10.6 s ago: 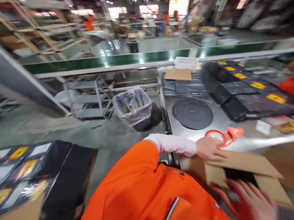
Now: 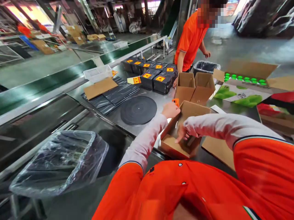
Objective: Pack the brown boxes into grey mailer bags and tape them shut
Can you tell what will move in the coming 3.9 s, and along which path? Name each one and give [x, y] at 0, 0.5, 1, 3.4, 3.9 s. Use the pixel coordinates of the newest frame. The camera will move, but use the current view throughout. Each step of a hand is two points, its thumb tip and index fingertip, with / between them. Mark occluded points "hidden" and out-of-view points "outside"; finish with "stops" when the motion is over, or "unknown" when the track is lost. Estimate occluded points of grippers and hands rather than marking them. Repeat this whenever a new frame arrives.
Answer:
orange tape dispenser: [175, 103] [189, 101] [173, 113] [192, 122] [194, 126]
brown cardboard box: [185, 130] [188, 132] [189, 130] [183, 134] [185, 139]
left hand: [178, 109]/[177, 113] [191, 112]/[188, 113] [175, 123]/[174, 121] [197, 124]/[185, 116] [194, 131]/[190, 122]

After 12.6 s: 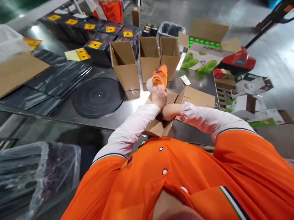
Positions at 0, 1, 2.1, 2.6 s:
orange tape dispenser: [158, 79] [126, 99] [177, 75] hidden
brown cardboard box: [161, 114] [161, 109] [155, 111] [151, 111]
left hand: [164, 93]/[162, 92] [137, 106]/[136, 106] [188, 75]/[176, 66] unknown
right hand: [154, 109]/[160, 112] [136, 121]/[135, 106] [133, 128]/[132, 109] [135, 117]/[129, 108]

